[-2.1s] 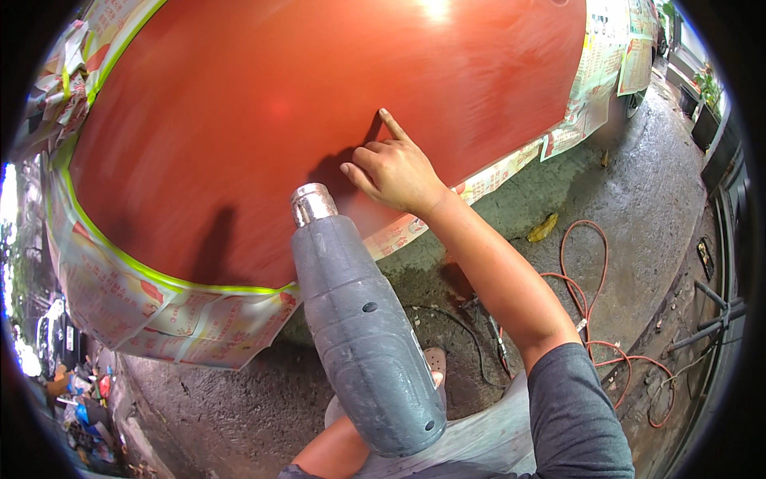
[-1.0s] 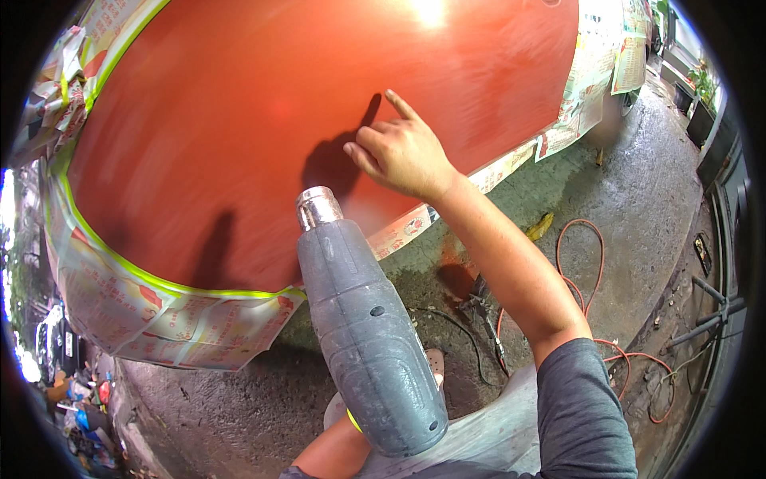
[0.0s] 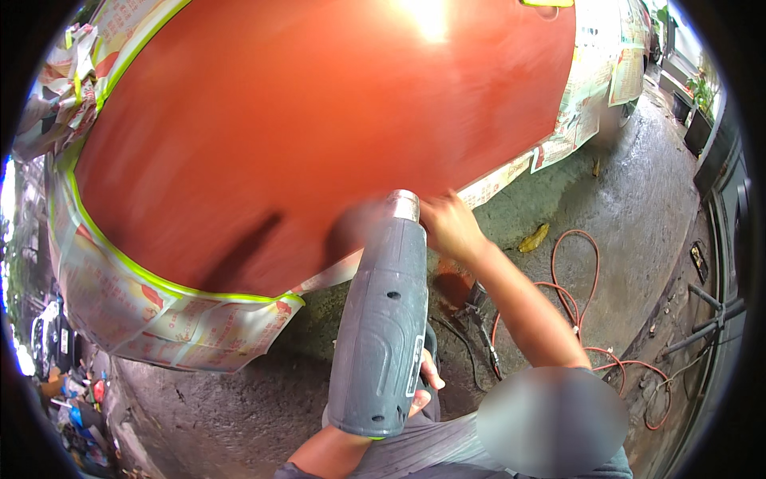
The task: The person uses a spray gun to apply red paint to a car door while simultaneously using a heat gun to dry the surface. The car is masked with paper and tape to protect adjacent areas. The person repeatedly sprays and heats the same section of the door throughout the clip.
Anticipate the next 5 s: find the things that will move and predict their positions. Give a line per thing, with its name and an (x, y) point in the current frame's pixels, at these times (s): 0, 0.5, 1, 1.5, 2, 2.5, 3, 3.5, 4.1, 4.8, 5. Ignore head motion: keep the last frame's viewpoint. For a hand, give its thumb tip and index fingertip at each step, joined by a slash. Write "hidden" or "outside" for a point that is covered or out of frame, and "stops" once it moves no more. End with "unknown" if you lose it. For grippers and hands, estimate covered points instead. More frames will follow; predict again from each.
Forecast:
gray heat gun: (383, 321) (422, 321) (401, 322) (388, 319) (394, 311) (367, 316) (373, 322) (403, 343) (409, 359) (415, 357) (417, 363)
metal paint spray gun with cup: (472, 302) (472, 302) (472, 302) (485, 304) (485, 304) (476, 304) (483, 276) (507, 271) (527, 271) (561, 285) (580, 288)
left hand: (439, 395)/(424, 356) (430, 382)/(433, 351) (431, 389)/(421, 346) (408, 397)/(424, 335) (420, 390)/(423, 327) (410, 395)/(401, 326) (425, 386)/(403, 346) (422, 404)/(419, 379) (435, 406)/(431, 392) (438, 408)/(434, 392) (440, 412)/(435, 396)
right hand: (412, 217)/(427, 219) (491, 299)/(493, 297) (485, 300)/(489, 298) (488, 302)/(492, 300) (491, 302)/(496, 300) (470, 335)/(479, 331) (468, 304)/(471, 301) (474, 295)/(467, 300) (511, 279)/(495, 286) (540, 284)/(525, 285) (566, 283)/(548, 284)

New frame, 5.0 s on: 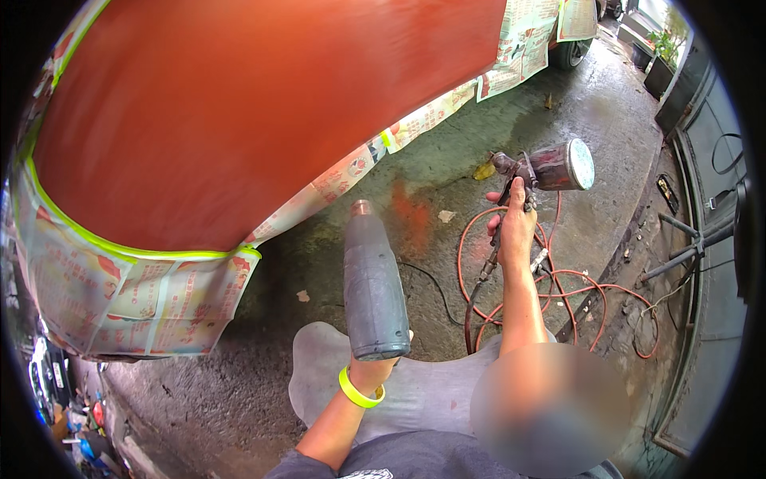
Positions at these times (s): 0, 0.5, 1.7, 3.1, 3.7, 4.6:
gray heat gun: (375, 284) (374, 273) (352, 242) (375, 258) (391, 264) (387, 259)
metal paint spray gun with cup: (534, 171) (523, 172) (491, 182) (463, 204) (471, 211) (475, 204)
left hand: (410, 338)/(401, 320) (407, 319)/(392, 292) (376, 268)/(362, 251) (414, 287)/(411, 271) (432, 294)/(425, 275) (423, 295)/(420, 281)
right hand: (520, 179)/(503, 186) (512, 181)/(496, 190) (470, 195)/(462, 204) (442, 219)/(432, 225) (452, 225)/(435, 232) (459, 213)/(447, 222)

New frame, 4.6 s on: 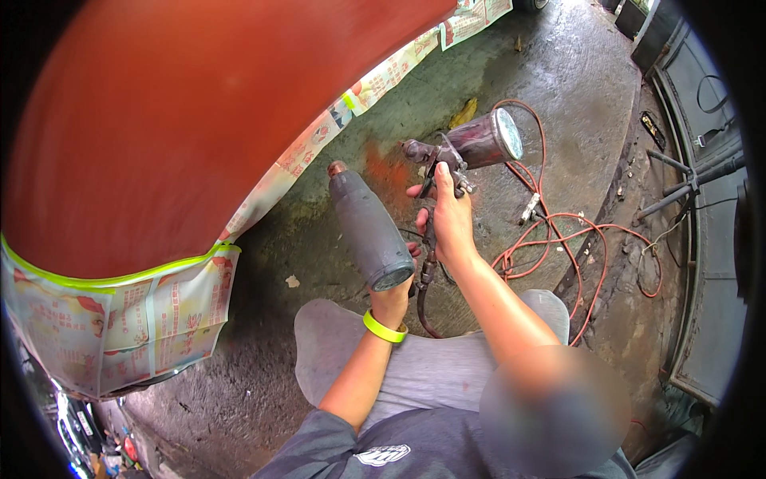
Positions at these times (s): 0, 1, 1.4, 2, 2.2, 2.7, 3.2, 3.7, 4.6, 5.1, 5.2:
gray heat gun: (369, 229) (374, 227) (372, 229) (365, 235) (354, 233) (339, 231) (327, 227) (319, 232) (287, 254) (282, 246) (282, 243)
metal paint spray gun with cup: (457, 153) (497, 136) (475, 143) (543, 111) (539, 99) (493, 130) (561, 15) hidden (460, 26) outside (594, 10)
left hand: (415, 262)/(409, 247) (412, 267)/(408, 265) (413, 273)/(400, 256) (404, 295)/(387, 269) (398, 296)/(384, 271) (388, 299)/(372, 271) (381, 300)/(365, 266) (380, 316)/(355, 269) (353, 313)/(331, 295) stops
right hand: (441, 166)/(428, 178) (492, 155)/(457, 157) (464, 155)/(448, 171) (571, 150)/(486, 130) (558, 133)/(481, 120) (480, 138)/(455, 168) (592, 44)/(491, 62) unknown

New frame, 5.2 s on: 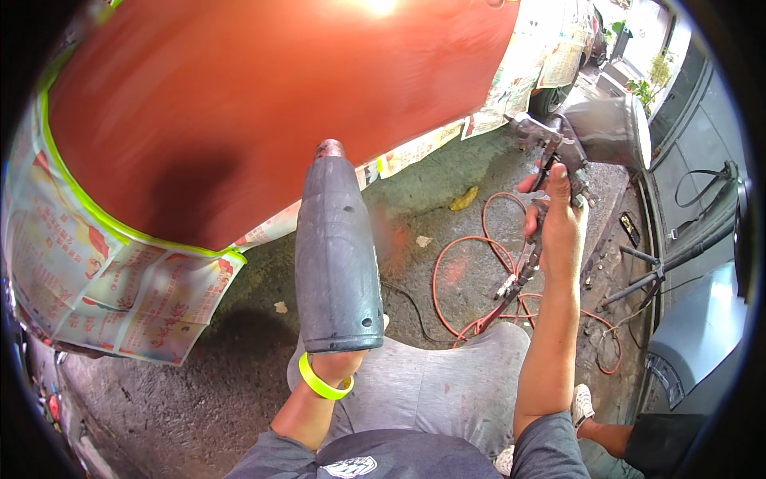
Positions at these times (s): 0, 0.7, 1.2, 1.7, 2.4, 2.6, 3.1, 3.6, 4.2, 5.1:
gray heat gun: (336, 251) (278, 214) (260, 199) (271, 188) (325, 154) (345, 183) (353, 211) (371, 231) (410, 222) (390, 117)
metal paint spray gun with cup: (573, 145) (511, 118) (575, 97) (531, 35) (517, 185) (496, 220) (533, 223) (540, 223) (531, 215) (517, 274)
left hand: (373, 318)/(367, 301) (338, 294)/(312, 241) (326, 282)/(299, 223) (344, 279)/(314, 210) (379, 202)/(363, 155) (388, 225)/(376, 183) (402, 235)/(391, 194) (418, 251)/(413, 220) (438, 257)/(436, 239) (457, 212)/(449, 189)
right hand: (562, 162)/(538, 167) (515, 143)/(476, 149) (555, 104)/(533, 122) (528, 49)/(486, 74) (494, 226)/(513, 198) (476, 260)/(494, 234) (512, 265)/(530, 240) (512, 251)/(526, 238) (508, 243)/(522, 231) (510, 291)/(517, 281)

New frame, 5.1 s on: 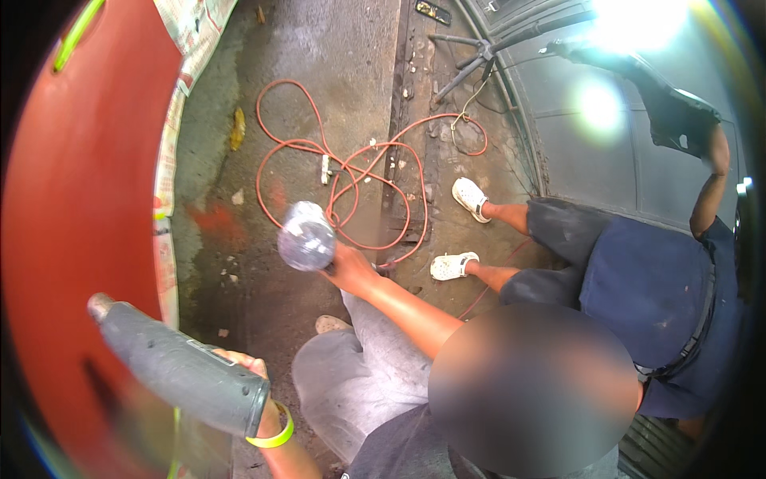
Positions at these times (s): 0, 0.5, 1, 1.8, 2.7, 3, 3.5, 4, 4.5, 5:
gray heat gun: (186, 371) (238, 413) (245, 453) (178, 344) (211, 366) (236, 366) (216, 377) outside outside outside
metal paint spray gun with cup: (311, 245) (405, 319) (450, 363) (456, 377) (455, 363) (459, 356) (461, 370) (463, 366) (471, 347) (453, 304)
left hand: (250, 361)/(234, 349) (311, 430)/(256, 413) (327, 467)/(260, 446) (226, 372)/(197, 349) (269, 392)/(225, 368) (291, 393)/(251, 374) (262, 405)/(227, 388) outside outside outside
right hand: (315, 267)/(316, 249) (401, 352)/(399, 327) (440, 395)/(441, 369) (441, 412)/(443, 384) (443, 401)/(445, 373) (443, 393)/(443, 368) (448, 401)/(448, 376) (449, 397)/(451, 368) (453, 386)/(451, 351) (440, 361)/(432, 320)

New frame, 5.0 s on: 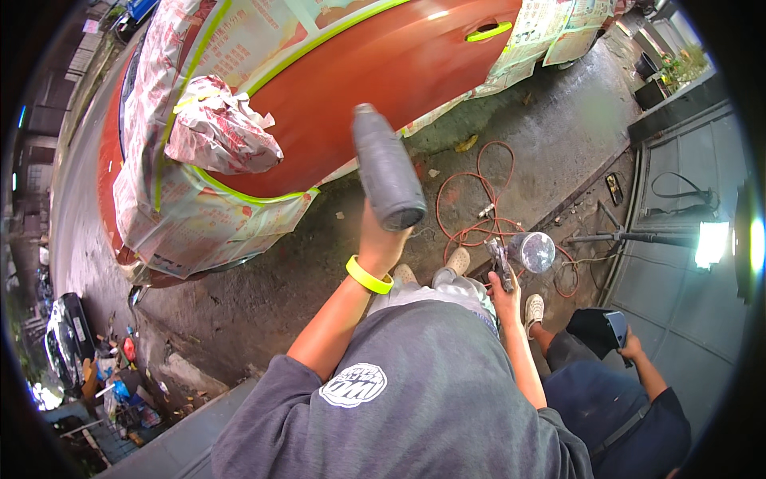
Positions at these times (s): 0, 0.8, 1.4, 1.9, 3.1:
gray heat gun: (388, 170) (388, 156) (422, 170) (432, 146) (429, 99)
metal paint spray gun with cup: (515, 257) (540, 226) (538, 230) (538, 229) (545, 215)
left hand: (416, 214)/(399, 187) (429, 186)/(404, 169) (425, 198)/(415, 186) (438, 177)/(424, 161) (456, 144)/(437, 120)
right hand: (490, 275)/(499, 263) (519, 243)/(524, 233) (519, 245)/(522, 241) (520, 245)/(523, 240) (530, 230)/(528, 230)

